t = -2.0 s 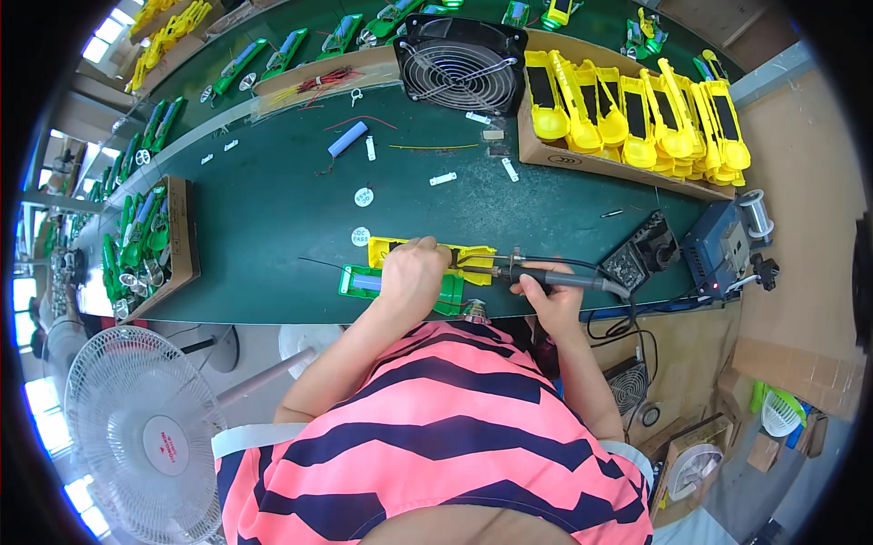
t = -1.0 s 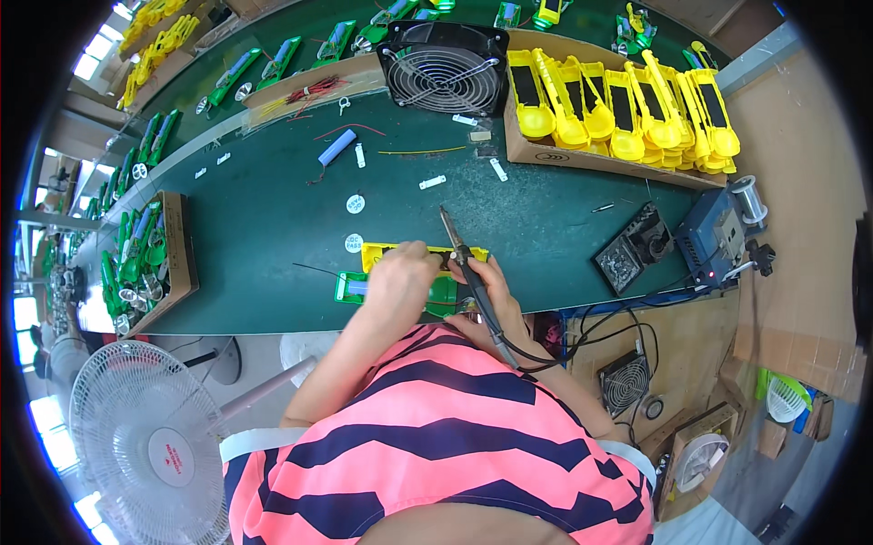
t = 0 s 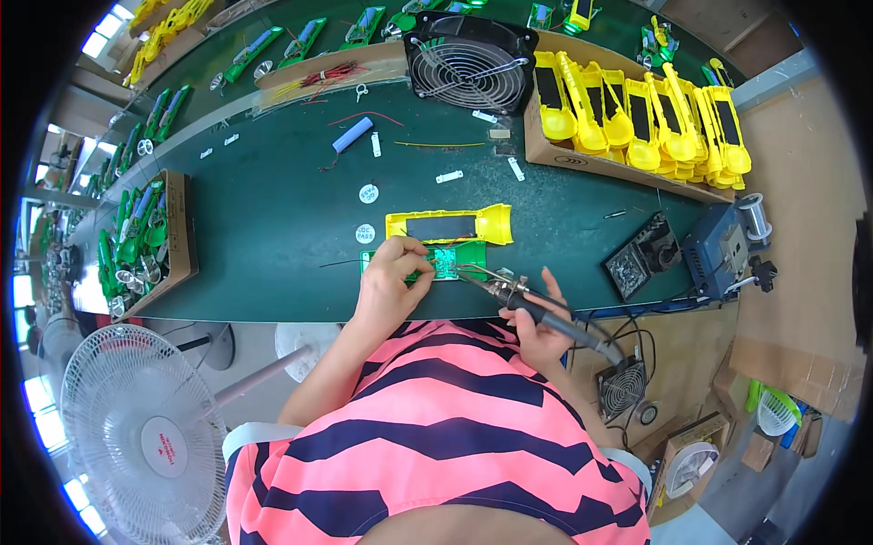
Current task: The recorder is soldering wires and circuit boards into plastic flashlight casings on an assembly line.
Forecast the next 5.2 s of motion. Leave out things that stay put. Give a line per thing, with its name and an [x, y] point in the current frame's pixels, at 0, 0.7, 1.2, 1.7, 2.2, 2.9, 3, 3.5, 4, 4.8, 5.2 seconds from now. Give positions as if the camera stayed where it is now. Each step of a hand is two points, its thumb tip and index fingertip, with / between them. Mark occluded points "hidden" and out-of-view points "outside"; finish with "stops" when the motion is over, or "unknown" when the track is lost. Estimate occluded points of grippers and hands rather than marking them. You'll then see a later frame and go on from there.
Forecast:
soldering iron: [539, 312] [536, 296] [546, 294] [550, 300] [547, 295] [545, 285] [545, 285] [545, 282] [573, 287] [631, 279] [623, 284]
yellow flashlight casing with solar panel: [449, 226] [449, 226] [449, 226] [449, 226] [449, 226] [449, 226] [449, 226] [449, 226] [449, 226] [433, 220] outside
green flashlight casing with battery and circuit board: [424, 263] [424, 263] [424, 263] [424, 263] [424, 263] [424, 263] [424, 263] [424, 263] [428, 261] [440, 252] outside
left hand: [425, 275]/[424, 271] [427, 273]/[424, 270] [427, 273]/[424, 270] [428, 273]/[420, 259] [397, 280]/[411, 256] [426, 286]/[435, 275] [426, 287]/[434, 275] [427, 284]/[435, 275] [427, 276]/[432, 264] [406, 274]/[379, 245] outside
right hand: [512, 309]/[516, 292] [510, 293]/[518, 275] [522, 290]/[533, 271] [527, 293]/[536, 275] [522, 292]/[527, 276] [519, 283]/[525, 269] [516, 283]/[522, 269] [521, 279]/[522, 271] [549, 281]/[554, 267] [620, 269]/[620, 262] [610, 275]/[617, 268]

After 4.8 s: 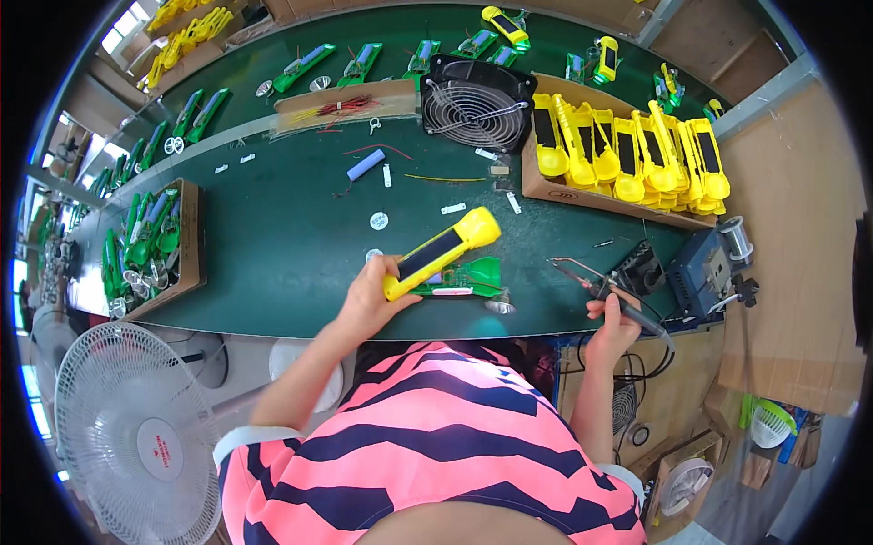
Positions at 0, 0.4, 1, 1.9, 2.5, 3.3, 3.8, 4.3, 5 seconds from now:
soldering iron: [621, 305] [614, 311] [612, 314] [698, 185] [590, 272] [520, 282] [523, 283] [545, 311] [538, 308]
yellow flashlight casing with solar panel: [439, 251] [472, 24] stops
green flashlight casing with battery and circuit board: [445, 281] [499, 34] [476, 17] [476, 17] [476, 17] hidden hidden hidden hidden
yellow flashlight casing with solar panel: hidden hidden hidden [678, 154] [516, 255] [455, 279] [454, 280] [462, 280] [467, 279]
green flashlight casing with battery and circuit board: [475, 45] [475, 45] [489, 52] [420, 295] [424, 301] stops
left hand: [411, 300]/[388, 272] [466, 40]/[434, 29] [480, 64]/[496, 63] [469, 329]/[477, 278] [429, 274]/[435, 267] [415, 264]/[420, 268] [415, 265]/[419, 269] [412, 262]/[415, 263] [435, 272]/[441, 263]
right hand: [611, 296]/[610, 290] [601, 303]/[607, 296] [596, 306]/[605, 300] [694, 183]/[701, 165] [571, 262]/[578, 245] [499, 279]/[498, 273] [502, 279]/[501, 272] [512, 315]/[529, 283] [508, 316]/[528, 282]

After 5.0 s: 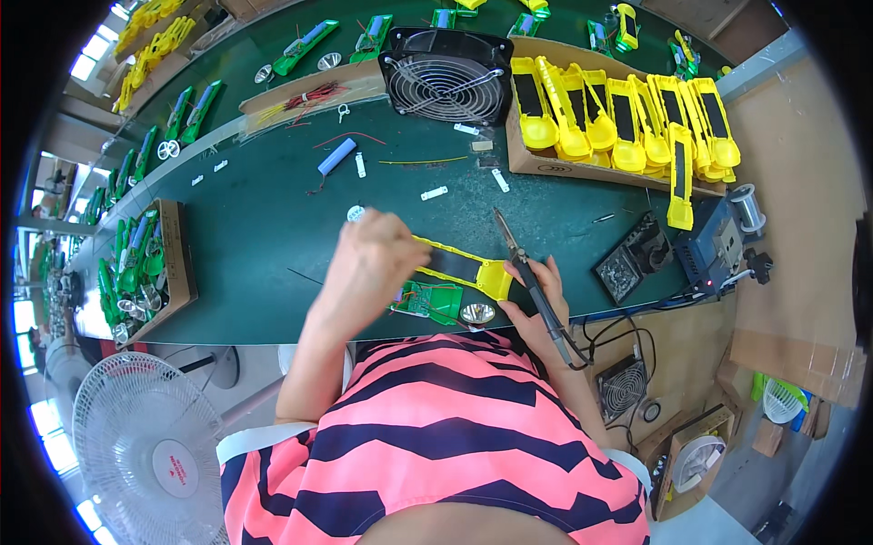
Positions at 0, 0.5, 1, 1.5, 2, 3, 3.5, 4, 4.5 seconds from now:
soldering iron: [535, 292] [540, 282] [519, 286] [553, 274] [544, 276] [486, 301] [501, 279] [537, 326] [540, 313]
yellow flashlight casing with solar panel: [456, 266] [454, 266] [433, 260] [437, 260] [436, 261] [435, 256] [434, 244] stops
green flashlight casing with battery and circuit board: [415, 298] [415, 298] [418, 294] [414, 292] [414, 292] [414, 292] [424, 281] stops
left hand: [416, 266]/[422, 254] [443, 303]/[454, 286] [445, 275]/[452, 269] [437, 269]/[441, 268] [437, 270]/[439, 269] [436, 270]/[437, 268] [429, 298]/[438, 281] [435, 290]/[432, 285] [426, 289]/[425, 285]
right hand: [503, 302]/[522, 265] [511, 298]/[522, 260] [489, 295]/[499, 251] [531, 276]/[535, 264] [517, 278]/[522, 267] [457, 328]/[477, 267] [473, 309]/[476, 249] [512, 318]/[520, 302] [513, 309]/[520, 293]

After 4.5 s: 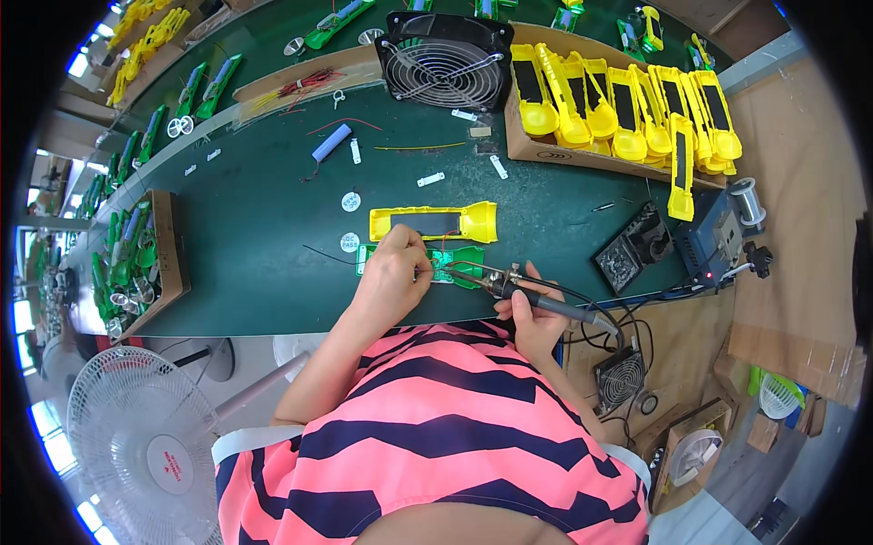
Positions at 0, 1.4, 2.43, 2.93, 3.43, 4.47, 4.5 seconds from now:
soldering iron: [537, 300] [546, 310] [544, 301] [542, 292] [539, 289] [678, 255] [683, 245]
left hand: [423, 273]/[422, 269] [363, 266]/[348, 273] [412, 298]/[427, 279] [418, 287]/[428, 272] [419, 279]/[428, 273] [370, 215]/[379, 194] [369, 215]/[378, 195]
right hand: [510, 295]/[517, 279] [515, 305]/[522, 288] [520, 298]/[525, 284] [516, 289]/[521, 276] [512, 286]/[519, 270] [656, 231]/[681, 221] [661, 221]/[689, 213]

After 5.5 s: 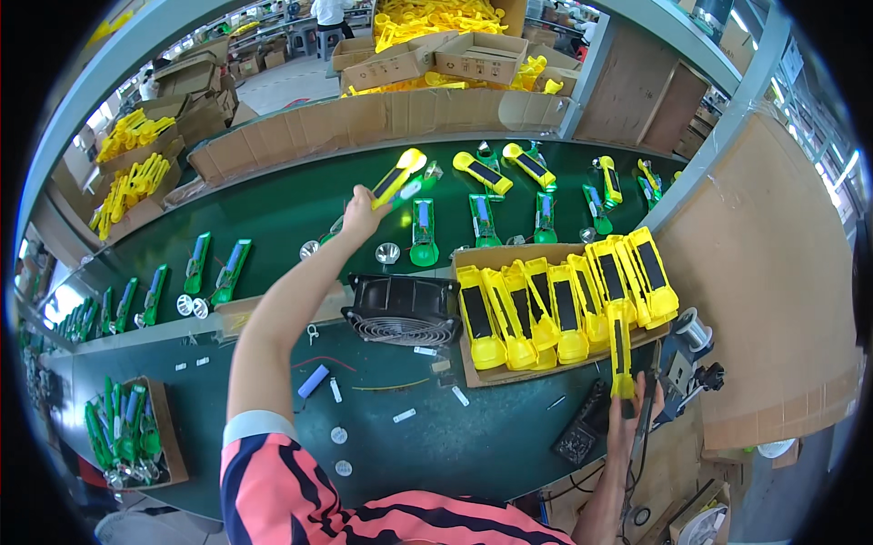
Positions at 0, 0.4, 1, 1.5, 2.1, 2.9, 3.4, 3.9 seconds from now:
soldering iron: [644, 416] [621, 453] [511, 469] [494, 468] [474, 469] [474, 465] [495, 488] [495, 483]
yellow flashlight casing with solar panel: [396, 178] [411, 205] stops
green flashlight casing with battery and circuit board: [413, 187] [426, 209] stops
yellow flashlight casing with solar panel: [621, 349] [573, 387] [448, 438] [444, 433] [409, 476] [409, 475] [417, 482] [416, 486]
green flashlight casing with battery and circuit board: [423, 230] [435, 228] [384, 494] [384, 509] stops
left hand: [389, 207]/[367, 196] [439, 235]/[451, 230] [410, 485]/[449, 474] [437, 492]/[441, 488] [369, 472]/[370, 471] [370, 470]/[372, 469] [364, 468]/[370, 466] [374, 473]/[375, 472]
right hand: [615, 399]/[654, 381] [585, 440]/[619, 412] [487, 465]/[499, 444] [480, 459]/[485, 443] [449, 475]/[450, 464] [451, 469]/[451, 461] [468, 491]/[480, 468] [467, 490]/[476, 463]

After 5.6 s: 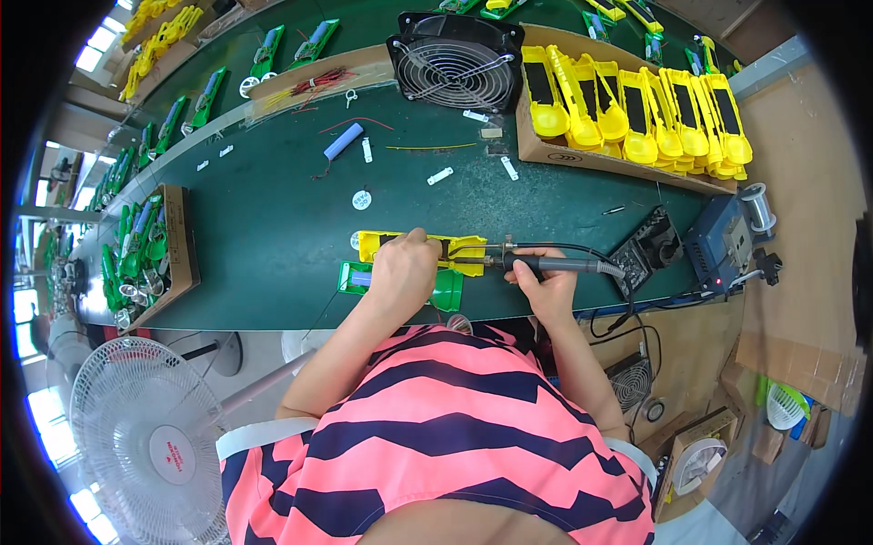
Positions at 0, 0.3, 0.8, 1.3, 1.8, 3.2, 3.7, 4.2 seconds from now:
soldering iron: [542, 263] [539, 271] [484, 293] [487, 289] hidden [537, 311] stops
yellow flashlight casing with solar panel: [426, 251] [426, 252] [421, 248] [422, 248] [421, 248] [426, 232] stops
left hand: [430, 256]/[430, 257] [430, 256]/[430, 257] [428, 257]/[429, 255] [423, 263]/[425, 258] [422, 265]/[425, 259] [421, 282]/[415, 277] stops
right hand: [512, 265]/[515, 255] [512, 270]/[515, 260] [452, 322]/[473, 261] [450, 315]/[473, 253] unknown

